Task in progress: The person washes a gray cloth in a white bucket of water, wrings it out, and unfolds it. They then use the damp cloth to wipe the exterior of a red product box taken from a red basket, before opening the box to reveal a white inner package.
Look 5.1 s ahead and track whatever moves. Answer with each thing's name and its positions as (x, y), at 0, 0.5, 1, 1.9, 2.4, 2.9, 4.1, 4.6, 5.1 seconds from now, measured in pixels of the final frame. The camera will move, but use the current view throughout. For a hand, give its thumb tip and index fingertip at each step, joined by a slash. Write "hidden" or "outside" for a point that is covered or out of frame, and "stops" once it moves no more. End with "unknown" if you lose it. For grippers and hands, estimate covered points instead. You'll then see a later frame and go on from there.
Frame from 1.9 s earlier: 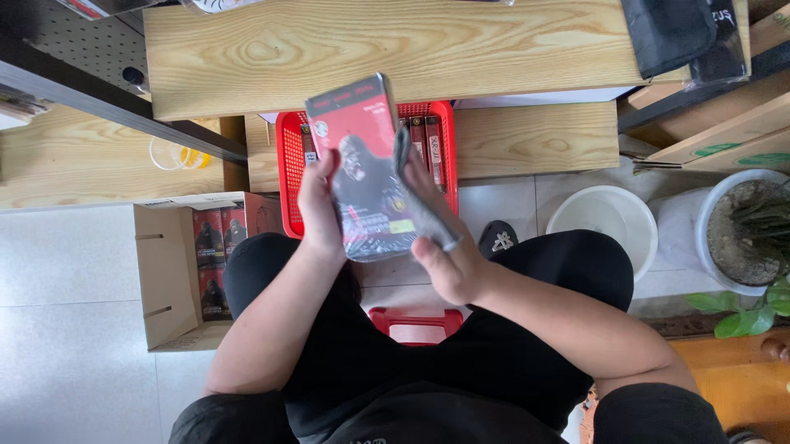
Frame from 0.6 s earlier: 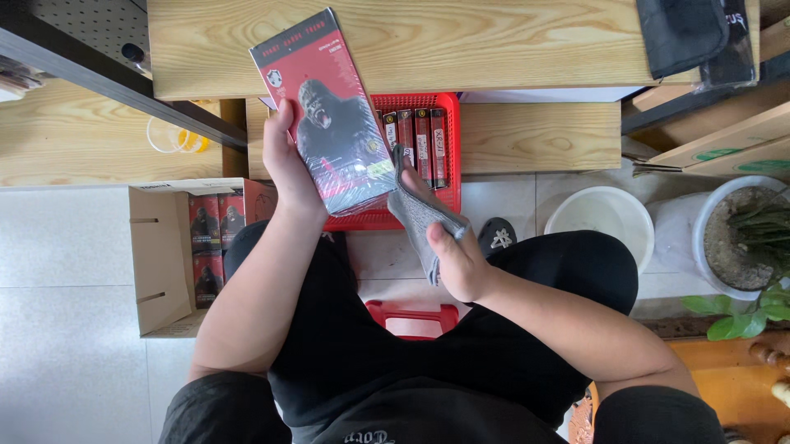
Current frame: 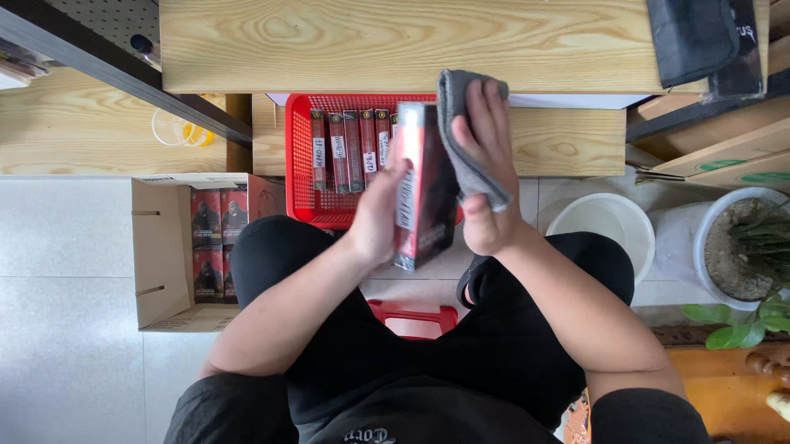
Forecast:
red tempered glass product box: (426, 185) (351, 134) (426, 198) (424, 201) (366, 137) (426, 188) (358, 127) (414, 170) (410, 182)
gray cloth: (467, 136) (385, 222) (472, 145) (441, 162) (456, 242) (463, 142) (474, 169) (421, 194) (426, 185)
left hand: (402, 150)/(427, 132) (312, 112)/(335, 104) (411, 156)/(412, 118) (407, 153)/(400, 114) (335, 115)/(329, 92) (422, 159)/(401, 118) (346, 126)/(330, 87) (389, 151)/(416, 120) (386, 154)/(419, 129)
right hand: (477, 205)/(456, 115) (400, 278)/(363, 226) (502, 194)/(466, 119) (445, 235)/(423, 153) (531, 222)/(449, 193) (461, 190)/(454, 116) (488, 147)/(491, 117) (395, 256)/(393, 186) (401, 242)/(393, 174)

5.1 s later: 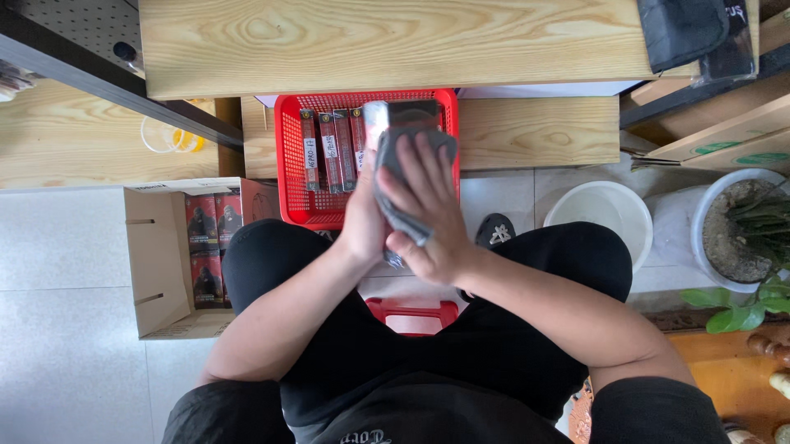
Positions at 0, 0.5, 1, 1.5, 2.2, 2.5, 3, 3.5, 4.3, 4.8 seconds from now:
red tempered glass product box: (397, 179) (366, 152) (418, 200) (350, 134) (410, 200) (353, 136) (303, 116) (355, 112) (374, 146) (320, 105)
gray cloth: (413, 181) (440, 199) (433, 146) (372, 223) (425, 146) (374, 210) (429, 187) (482, 149) (484, 148) (434, 192)
left hand: (371, 151)/(405, 124) (353, 109)/(380, 114) (411, 169)/(434, 136) (306, 110)/(357, 97) (396, 154)/(421, 121) (307, 109)/(358, 100) (281, 108)/(301, 86) (366, 133)/(368, 108) (413, 165)/(399, 123) (335, 134)/(352, 106)
right hand: (391, 240)/(379, 171) (485, 184)/(409, 145) (428, 191)/(432, 115) (372, 290)/(341, 238) (415, 203)/(410, 135) (379, 268)/(346, 222) (476, 159)/(425, 143) (527, 147)/(489, 105) (480, 178)/(481, 127) (487, 180)/(436, 147)

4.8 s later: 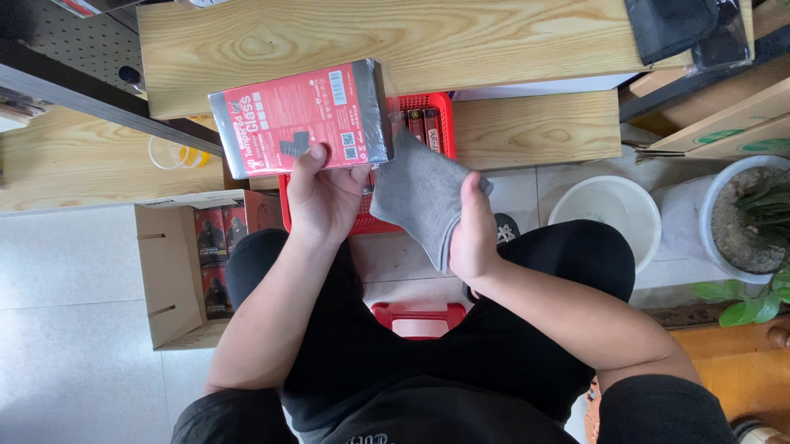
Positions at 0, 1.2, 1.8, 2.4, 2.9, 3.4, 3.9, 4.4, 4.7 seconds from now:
red tempered glass product box: (304, 120) (320, 133) (361, 153) (301, 132) (376, 169) (319, 122) (412, 207) (333, 146) (285, 138)
gray cloth: (422, 197) (427, 217) (455, 177) (421, 208) (460, 165) (452, 164) (411, 158) (375, 232) (429, 193)
left hand: (319, 147)/(335, 119) (340, 156)/(343, 122) (384, 177)/(384, 135) (348, 150)/(326, 120) (430, 170)/(406, 158) (340, 140)/(330, 127) (388, 158)/(431, 184) (271, 132)/(329, 108) (228, 122)/(274, 103)
right hand: (471, 183)/(422, 153) (448, 249)/(410, 184) (464, 204)/(463, 175) (452, 199)/(422, 164) (493, 144)/(445, 114) (470, 161)/(446, 137) (416, 216)/(383, 137) (369, 310)/(326, 259) (440, 145)/(425, 133)

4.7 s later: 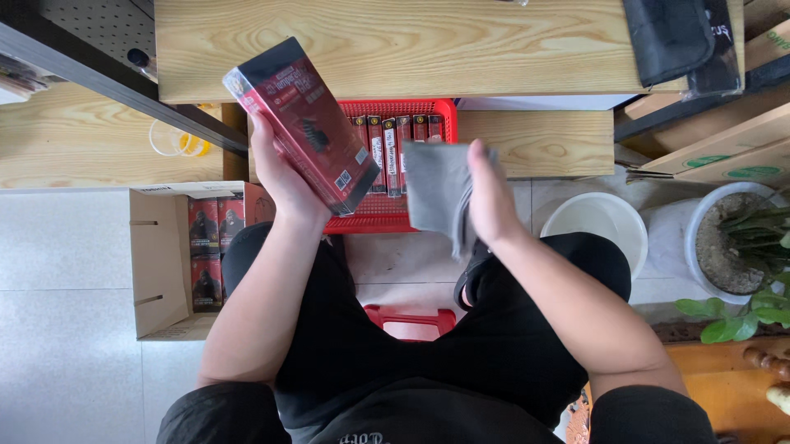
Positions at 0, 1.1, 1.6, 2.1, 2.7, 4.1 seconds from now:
red tempered glass product box: (305, 127) (339, 144) (349, 147) (400, 148) (347, 140) (332, 140)
gray cloth: (442, 191) (566, 63) (567, 62) (578, 55) (570, 59) (570, 59)
left hand: (252, 105)/(296, 92) (308, 132)/(336, 111) (322, 132)/(354, 116) (402, 181)/(374, 109) (284, 110)/(342, 98) (264, 116)/(312, 111)
right hand: (460, 143)/(441, 133) (593, 61)/(588, 50) (594, 58)/(629, 31) (516, 57)/(522, 32) (384, 185)/(393, 169) (357, 241)/(350, 200)

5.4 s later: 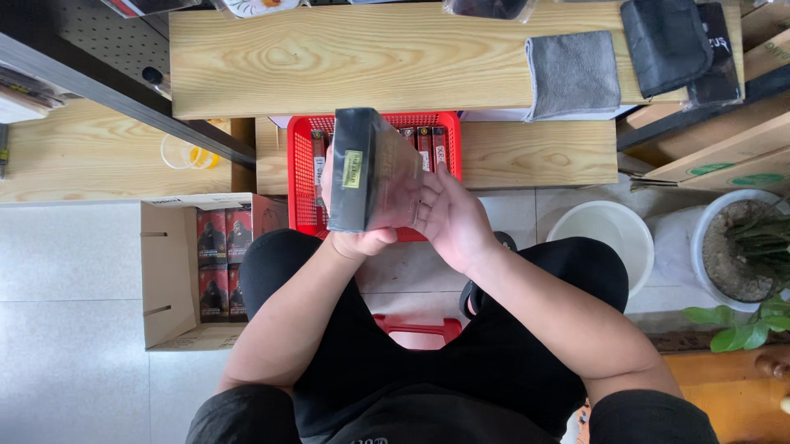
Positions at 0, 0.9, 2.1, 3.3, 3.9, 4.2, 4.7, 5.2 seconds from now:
red tempered glass product box: (374, 173) (279, 115) (329, 55) stops
stack of white inner packets: hidden (456, 121) (465, 95) (434, 57) (436, 60) (432, 92) (437, 63) (440, 60)
left hand: (383, 239)/(352, 150) (247, 105)/(265, 92) (371, 80)/(346, 43) (416, 78)/(405, 41) (419, 86)/(412, 54) (424, 106)/(410, 83) (442, 99)/(403, 46) (441, 113)/(407, 45)
right hand: (441, 166)/(410, 174) (508, 118)/(498, 117) (519, 101)/(504, 92) (435, 81)/(444, 61) (443, 85)/(448, 68) (437, 104)/(443, 101) (447, 65)/(455, 66) (444, 72)/(468, 56)

